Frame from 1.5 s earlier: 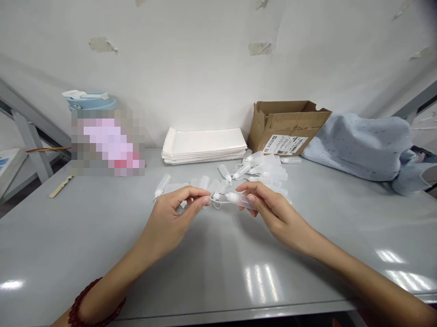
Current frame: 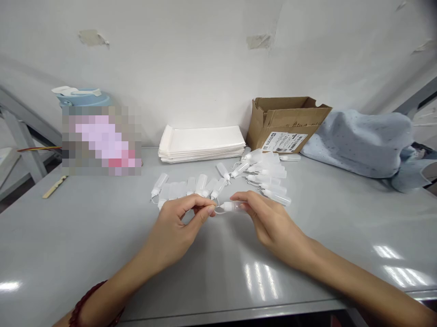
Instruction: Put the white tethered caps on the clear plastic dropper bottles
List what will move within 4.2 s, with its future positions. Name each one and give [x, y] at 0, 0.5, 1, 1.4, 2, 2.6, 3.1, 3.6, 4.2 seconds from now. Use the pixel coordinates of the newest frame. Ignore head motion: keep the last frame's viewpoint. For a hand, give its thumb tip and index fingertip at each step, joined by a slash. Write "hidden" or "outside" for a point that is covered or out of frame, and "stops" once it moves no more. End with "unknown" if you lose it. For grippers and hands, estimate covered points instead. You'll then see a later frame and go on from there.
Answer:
clear dropper bottle with white cap: [236, 206] [238, 203] [233, 202] [234, 206] [235, 200] [223, 195] [191, 183] [191, 188] [191, 188]
left hand: [212, 206]/[216, 214] [215, 209]/[217, 204] [209, 203]/[212, 208] [213, 208]/[214, 215] [212, 210]/[214, 206] [197, 199]/[200, 202] [176, 188]/[173, 197] [183, 185]/[175, 205] [184, 185]/[177, 204]
right hand: [249, 210]/[230, 201] [247, 202]/[235, 201] [242, 204]/[233, 197] [245, 208]/[231, 201] [245, 202]/[234, 193] [240, 206]/[233, 191] [269, 190]/[271, 191] [243, 175]/[235, 171] [233, 163]/[229, 169]

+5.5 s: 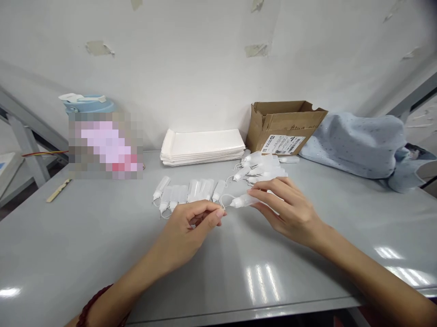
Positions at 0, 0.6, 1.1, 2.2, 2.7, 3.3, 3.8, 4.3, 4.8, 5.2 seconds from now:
left hand: [221, 211]/[224, 224] [221, 211]/[223, 224] [222, 213]/[223, 228] [223, 216]/[223, 231] [222, 212]/[222, 227] [222, 217]/[221, 233] [221, 218]/[218, 235] [216, 208]/[222, 217] [218, 212]/[219, 226] [218, 213]/[219, 230]
right hand: [259, 200]/[249, 197] [258, 202]/[250, 197] [259, 200]/[251, 198] [263, 208]/[249, 204] [258, 207]/[251, 202] [259, 201]/[248, 199] [255, 209]/[243, 207] [257, 198]/[249, 200] [251, 205]/[245, 204] [252, 208]/[243, 206]

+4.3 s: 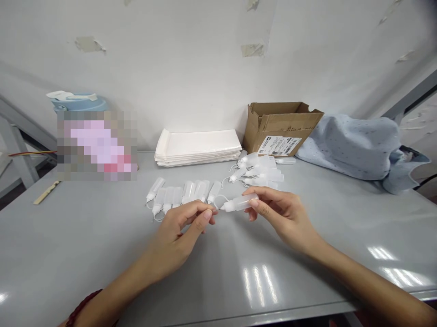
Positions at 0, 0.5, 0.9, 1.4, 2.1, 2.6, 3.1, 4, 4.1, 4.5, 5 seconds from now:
clear dropper bottle with white cap: [240, 203] [237, 207] [237, 210] [241, 206] [239, 210] [236, 212] [182, 176] [181, 188] stops
clear dropper bottle with white cap: [237, 174] [237, 174] [237, 174] [237, 174] [237, 174] [237, 174] [237, 174] [240, 181] [240, 180] [240, 200] [240, 203]
left hand: [209, 211]/[215, 220] [211, 215]/[212, 230] [212, 215]/[213, 233] [211, 212]/[218, 230] [209, 223]/[218, 224] [210, 222]/[218, 225] [172, 197]/[170, 210] [182, 199]/[166, 225] [188, 200]/[180, 220] [209, 212]/[215, 215] [209, 218]/[214, 217]
right hand: [251, 200]/[243, 202] [245, 208]/[239, 206] [245, 210]/[238, 208] [251, 205]/[242, 204] [247, 207]/[241, 205] [243, 209]/[236, 209] [254, 190]/[244, 177] [249, 181]/[236, 180] [248, 182]/[235, 180] [246, 202]/[232, 196] [248, 206]/[232, 200]

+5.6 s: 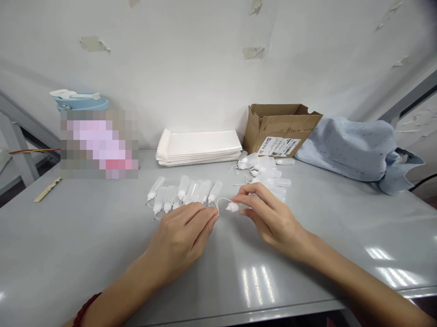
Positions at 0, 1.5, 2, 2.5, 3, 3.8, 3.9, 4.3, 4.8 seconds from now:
clear dropper bottle with white cap: [240, 207] [239, 212] [237, 209] [235, 209] [236, 213] [237, 211] [237, 212] stops
left hand: [211, 217]/[218, 217] [213, 221]/[221, 220] [211, 216]/[217, 215] [214, 215]/[216, 228] [214, 218]/[217, 228] [214, 213]/[217, 222] [216, 216]/[217, 228] [216, 214]/[217, 233] [218, 218]/[215, 238]
right hand: [250, 209]/[231, 203] [249, 217]/[228, 211] [240, 214]/[229, 202] [245, 213]/[231, 202] [243, 218]/[231, 208] [245, 217]/[232, 206] [244, 218]/[231, 208] [244, 221]/[230, 211] [243, 221]/[229, 210]

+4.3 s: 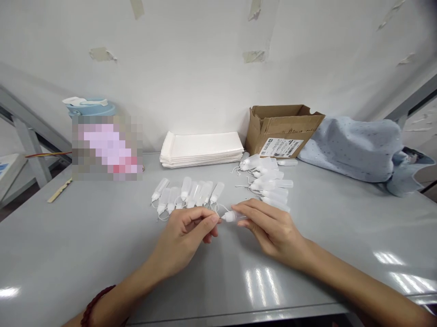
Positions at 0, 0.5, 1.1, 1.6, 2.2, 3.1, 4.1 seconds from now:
clear dropper bottle with white cap: [237, 216] [238, 216] [168, 173] [176, 183] stops
clear dropper bottle with white cap: [262, 184] [262, 184] [262, 184] [260, 186] [258, 181] [238, 207] [241, 208]
left hand: [217, 215]/[219, 233] [220, 218]/[217, 238] [158, 180]/[154, 198] [174, 190]/[163, 216] [184, 197]/[168, 221] [210, 204]/[211, 214] [218, 215]/[222, 224]
right hand: [245, 222]/[231, 211] [244, 222]/[230, 211] [259, 188]/[254, 180] [268, 186]/[258, 186] [265, 185]/[254, 180] [250, 212]/[233, 202] [251, 212]/[236, 205]

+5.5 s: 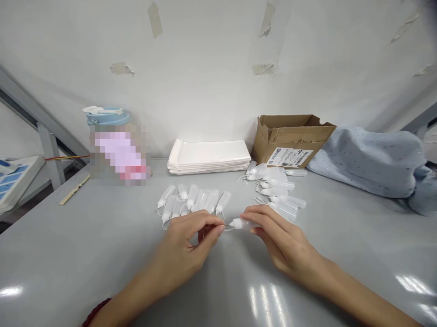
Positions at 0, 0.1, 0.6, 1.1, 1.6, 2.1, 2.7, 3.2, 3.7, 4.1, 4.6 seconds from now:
clear dropper bottle with white cap: [244, 223] [246, 226] [245, 224] [245, 228] [249, 229] [245, 232] [246, 235] [213, 203] [244, 230] [246, 236] [245, 232]
left hand: [221, 227]/[226, 233] [221, 229]/[227, 237] [221, 230]/[225, 228] [223, 232]/[226, 241] [223, 227]/[224, 242] [223, 225]/[222, 247] [227, 234]/[223, 256] [191, 201]/[188, 220] [217, 221]/[216, 237] [222, 230]/[220, 251] [214, 229]/[223, 232]
right hand: [261, 229]/[239, 219] [260, 231]/[237, 223] [257, 229]/[242, 220] [253, 233]/[239, 225] [252, 238]/[240, 224] [249, 238]/[237, 227] [247, 241]/[235, 228] [249, 229]/[247, 196] [248, 237]/[239, 223] [244, 242]/[244, 242] [244, 240]/[245, 240]

